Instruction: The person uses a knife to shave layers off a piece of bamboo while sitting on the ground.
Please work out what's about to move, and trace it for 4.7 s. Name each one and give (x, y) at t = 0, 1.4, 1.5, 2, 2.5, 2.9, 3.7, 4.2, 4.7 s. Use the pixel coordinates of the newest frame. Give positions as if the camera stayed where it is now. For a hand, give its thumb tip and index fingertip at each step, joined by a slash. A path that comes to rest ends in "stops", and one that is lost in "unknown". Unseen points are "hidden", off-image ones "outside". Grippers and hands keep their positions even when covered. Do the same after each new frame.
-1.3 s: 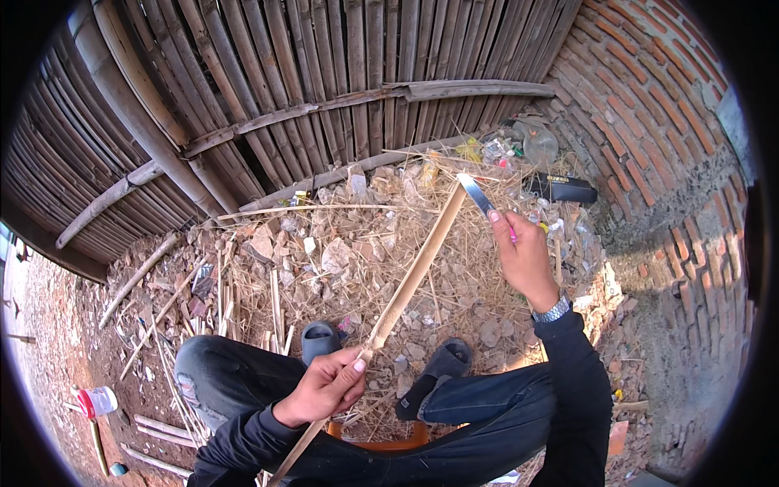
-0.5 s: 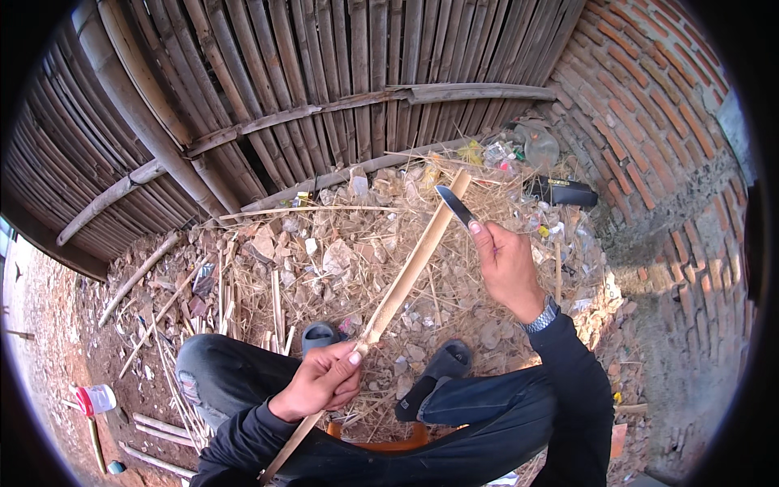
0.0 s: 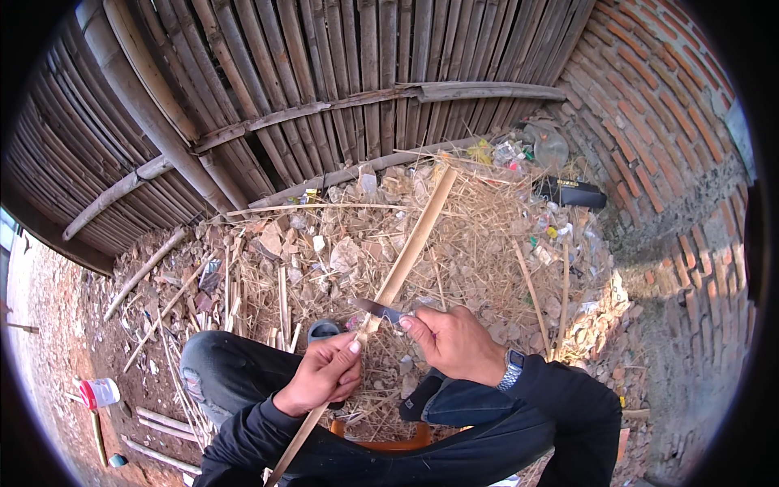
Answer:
long split bamboo strip: (376, 313) (373, 305) (379, 309) (345, 302) (365, 309) (372, 313) (370, 319) (373, 325) (375, 324)
knife with pink handle: (397, 318) (411, 281) (412, 283) (386, 338) (395, 301) (384, 324) (493, 205) (379, 333) (498, 205)
left hand: (355, 344)/(362, 361) (352, 339)/(369, 334) (362, 346)/(374, 322) (345, 326)/(351, 324) (349, 331)/(373, 337) (357, 341)/(375, 352) (349, 345)/(363, 364) (356, 344)/(362, 369) (349, 349)/(341, 378)
right hand: (410, 318)/(431, 332) (404, 305)/(412, 322) (399, 313)/(408, 320) (394, 347)/(400, 343) (410, 316)/(419, 316) (388, 336)/(413, 339) (497, 218)/(503, 246) (387, 339)/(414, 347) (495, 211)/(505, 247)

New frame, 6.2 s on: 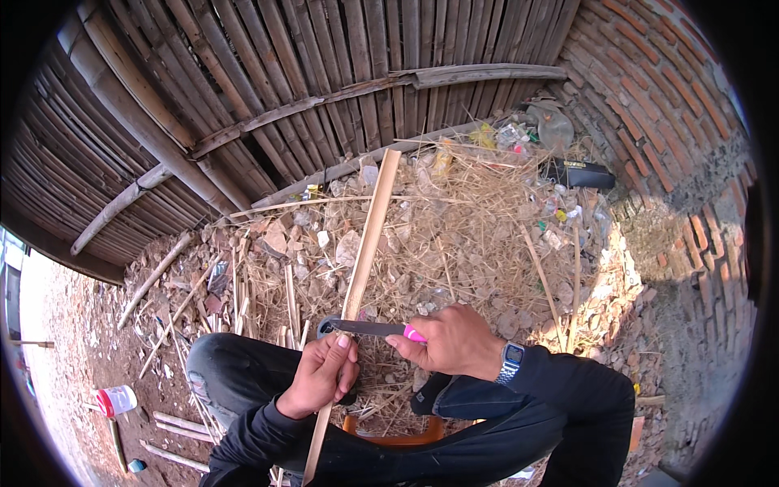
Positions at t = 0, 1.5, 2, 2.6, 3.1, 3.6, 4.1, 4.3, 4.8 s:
long split bamboo strip: (351, 309) (390, 325) (359, 317) (336, 309) (332, 311) (336, 316) (339, 320) (329, 321) (346, 332)
knife with pink handle: (387, 330) (458, 273) (416, 291) (397, 330) (390, 316) (387, 319) (406, 283) (391, 303) (533, 181)
left hand: (341, 336)/(354, 360) (378, 363)/(383, 353) (359, 344)/(365, 326) (339, 330)/(349, 315) (331, 324)/(348, 331) (334, 326)/(353, 337) (335, 327)/(354, 340) (326, 329)/(346, 339) (342, 343)/(363, 360)
right hand: (395, 339)/(427, 339) (420, 296)/(430, 289) (419, 311)/(442, 313) (411, 343)/(433, 337) (405, 329)/(427, 314) (401, 324)/(422, 309) (416, 293)/(438, 286) (403, 315)/(426, 302) (532, 194)/(539, 209)

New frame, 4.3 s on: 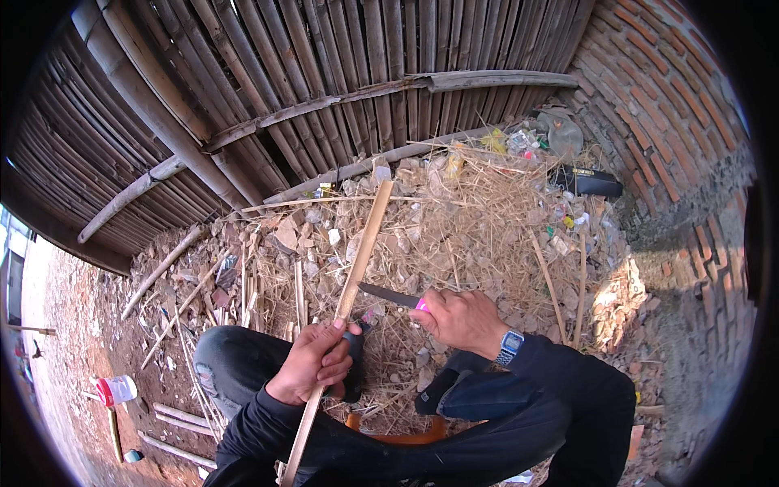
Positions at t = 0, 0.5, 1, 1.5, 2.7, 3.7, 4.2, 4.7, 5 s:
long split bamboo strip: (342, 315) (359, 327) (355, 316) (360, 332) (359, 328) (354, 323) (367, 321) (365, 327) (388, 337)
knife with pink handle: (403, 300) (543, 186) (405, 318) (499, 215) (454, 246) (443, 258) (453, 271) (476, 232) (568, 186)
left hand: (339, 323)/(358, 334) (355, 337)/(375, 355) (348, 327)/(368, 341) (348, 340)/(364, 359) (354, 339)/(370, 354) (349, 333)/(364, 351) (356, 343)/(372, 362) (356, 341)/(372, 360) (363, 366)/(377, 389)
right hand: (415, 311)/(437, 300) (542, 198)/(549, 213) (418, 330)/(445, 327) (501, 223)/(518, 239) (458, 263)/(482, 271) (448, 271)/(473, 273) (464, 277)/(486, 282) (478, 241)/(500, 244) (562, 184)/(573, 203)

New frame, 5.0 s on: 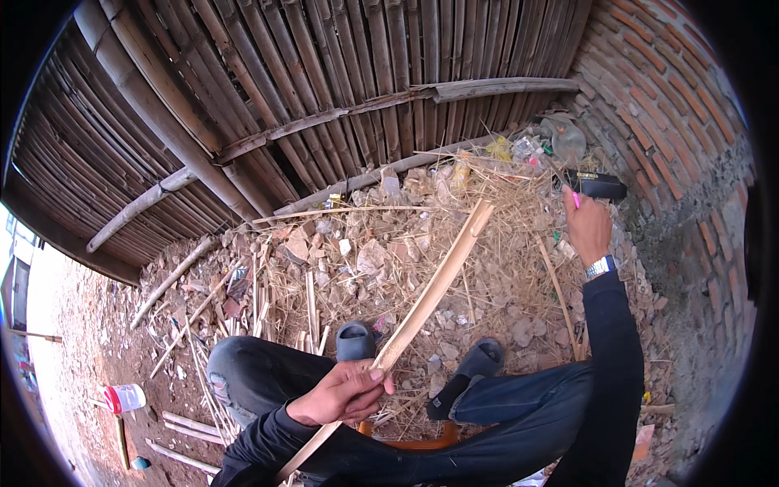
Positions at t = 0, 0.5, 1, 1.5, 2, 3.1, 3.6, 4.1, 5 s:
long split bamboo strip: (400, 341) (410, 344) (429, 350) (408, 342) (383, 322) (389, 328) (390, 327) (397, 328) (396, 341)
knife with pink handle: (572, 191) (537, 239) (566, 209) (554, 197) (498, 244) (508, 237) (544, 203) (511, 224) (464, 239)
left hand: (376, 369)/(390, 392) (393, 369)/(405, 387) (402, 380)/(415, 398) (385, 371)/(397, 389) (365, 351)/(381, 370) (370, 358)/(379, 378) (370, 362)/(378, 383) (370, 358)/(383, 378) (381, 350)/(386, 374)
right hand: (566, 189)/(577, 208) (499, 259)/(515, 242) (537, 225)/(556, 240) (559, 208)/(564, 217) (503, 256)/(518, 275) (511, 247)/(526, 267) (546, 207)/(555, 233) (528, 228)/(524, 245) (468, 248)/(474, 261)

